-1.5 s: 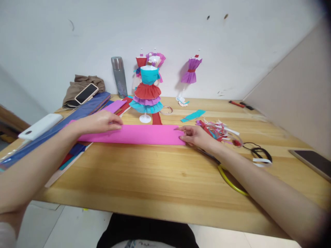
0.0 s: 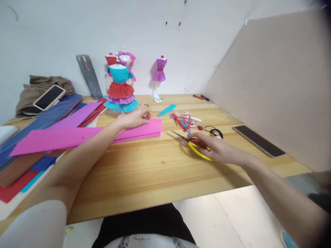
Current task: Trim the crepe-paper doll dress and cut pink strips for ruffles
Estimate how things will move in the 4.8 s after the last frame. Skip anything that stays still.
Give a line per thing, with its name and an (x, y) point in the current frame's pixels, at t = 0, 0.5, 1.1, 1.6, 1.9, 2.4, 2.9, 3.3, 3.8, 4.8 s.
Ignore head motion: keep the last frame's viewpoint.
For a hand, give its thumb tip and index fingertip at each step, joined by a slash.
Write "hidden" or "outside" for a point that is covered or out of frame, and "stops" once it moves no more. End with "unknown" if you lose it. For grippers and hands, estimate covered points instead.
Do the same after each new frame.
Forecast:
scissors with red and yellow handles: (193, 144) (194, 130) (177, 127) (177, 129) (175, 129) (177, 129) (176, 130) (176, 130) (175, 131) (172, 133)
right hand: (195, 148)/(185, 138) (184, 138)/(178, 132) (169, 133)/(170, 129) (169, 135)/(168, 130) (170, 136)/(165, 130) (169, 135)/(166, 129) (169, 137)/(163, 129) (169, 137)/(164, 129) (170, 137)/(162, 130) (166, 138)/(164, 136)

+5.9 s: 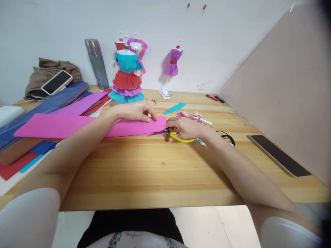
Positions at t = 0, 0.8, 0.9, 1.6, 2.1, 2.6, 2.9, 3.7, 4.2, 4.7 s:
scissors with red and yellow handles: (174, 134) (171, 135) (171, 135) (170, 135) (170, 136) (168, 136) (168, 136) (167, 137) (162, 134) (163, 135)
left hand: (150, 122)/(156, 122) (151, 122)/(156, 122) (151, 122)/(156, 123) (136, 126)/(129, 123) (137, 125)/(128, 122) stops
right hand: (167, 139)/(168, 136) (164, 140)/(169, 137) (165, 139)/(169, 137) (165, 139)/(167, 137) (163, 141)/(164, 138) (161, 141)/(162, 137) (160, 142)/(164, 138) (160, 143)/(160, 138) (155, 141)/(154, 135) (155, 140)/(155, 136)

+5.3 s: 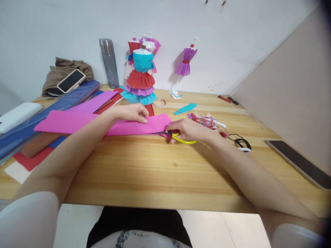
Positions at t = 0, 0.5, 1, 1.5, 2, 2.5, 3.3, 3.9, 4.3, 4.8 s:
scissors with red and yellow handles: (175, 136) (175, 136) (171, 135) (170, 135) (170, 135) (165, 135) (164, 135) (162, 135) (159, 134) (158, 134)
left hand: (148, 124)/(141, 123) (139, 125)/(130, 120) (139, 124)/(132, 117) (139, 123)/(131, 118) (138, 123)/(131, 118) (139, 124)/(130, 118) (139, 123)/(132, 119) (135, 122)/(126, 119) stops
right hand: (168, 140)/(167, 137) (170, 139)/(172, 139) (164, 141)/(165, 135) (163, 140)/(165, 136) (164, 140)/(167, 137) (158, 141)/(159, 135) (159, 139)/(160, 138) (157, 141)/(160, 136) (153, 140)/(158, 136) (152, 138)/(158, 136)

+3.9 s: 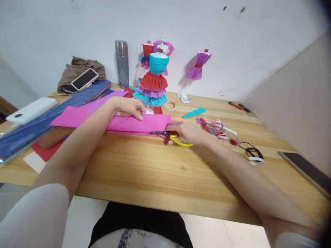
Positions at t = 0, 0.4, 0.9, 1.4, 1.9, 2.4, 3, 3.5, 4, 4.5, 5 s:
scissors with red and yellow handles: (171, 137) (168, 136) (167, 135) (167, 136) (162, 136) (160, 135) (160, 136) (156, 136) (153, 135) (153, 135) (150, 135)
left hand: (145, 123)/(137, 119) (145, 123)/(137, 119) (144, 123)/(137, 119) (138, 124)/(133, 120) (142, 123)/(133, 120) (139, 124)/(132, 119) (133, 124)/(126, 119) (133, 123)/(129, 120) (134, 123)/(127, 120) (128, 122)/(124, 118) (128, 120)/(124, 118)
right hand: (165, 142)/(168, 138) (162, 141)/(167, 138) (161, 140)/(167, 138) (161, 141)/(164, 137) (157, 140)/(158, 137) (154, 139)/(158, 137) (157, 139)/(159, 138) (151, 141)/(152, 137) (146, 139)/(152, 137) (147, 138)/(153, 138) (145, 140)/(149, 136)

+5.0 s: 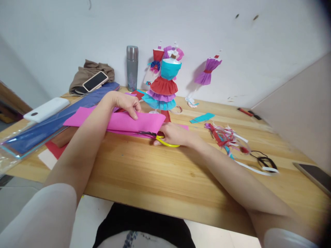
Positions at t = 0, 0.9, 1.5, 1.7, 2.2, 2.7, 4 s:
scissors with red and yellow handles: (158, 138) (153, 136) (150, 137) (147, 136) (144, 136) (145, 134) (139, 135)
left hand: (138, 123)/(133, 120) (135, 122)/(130, 117) (137, 119)/(128, 115) (135, 121)/(128, 115) (134, 120)/(127, 114) (131, 120)/(125, 114) (129, 118)/(126, 115)
right hand: (152, 142)/(157, 139) (146, 141)/(151, 139) (143, 142)/(147, 136) (142, 142)/(143, 135) (139, 139)/(135, 131) (139, 140)/(146, 136) (134, 138)/(131, 131)

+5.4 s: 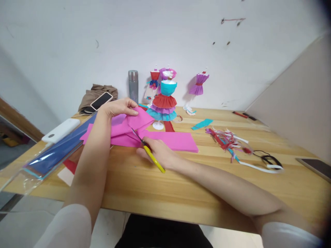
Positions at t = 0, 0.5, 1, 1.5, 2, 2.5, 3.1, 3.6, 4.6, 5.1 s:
scissors with red and yellow handles: (147, 149) (148, 145) (138, 141) (141, 141) (140, 138) (139, 134) (139, 134) (139, 133) (138, 130) (157, 159)
long pink crepe paper sheet: (132, 138) (132, 137) (131, 136) (132, 137) (131, 138) (131, 138) (132, 138) (132, 138) (132, 139) (140, 139)
left hand: (139, 117)/(136, 117) (140, 115)/(137, 116) (141, 114)/(137, 114) (142, 113)/(140, 114) (143, 115)/(138, 116) (142, 115)/(137, 115) (142, 116)/(137, 116) (143, 116)/(137, 116) (142, 115)/(137, 115) (143, 103)/(142, 104)
right hand: (134, 151)/(143, 150) (136, 148)/(146, 146) (129, 140)/(136, 140) (132, 141)/(138, 144) (130, 138)/(137, 140) (128, 133)/(135, 137) (128, 133)/(137, 139) (127, 131)/(136, 139) (125, 129)/(135, 137) (153, 167)/(151, 160)

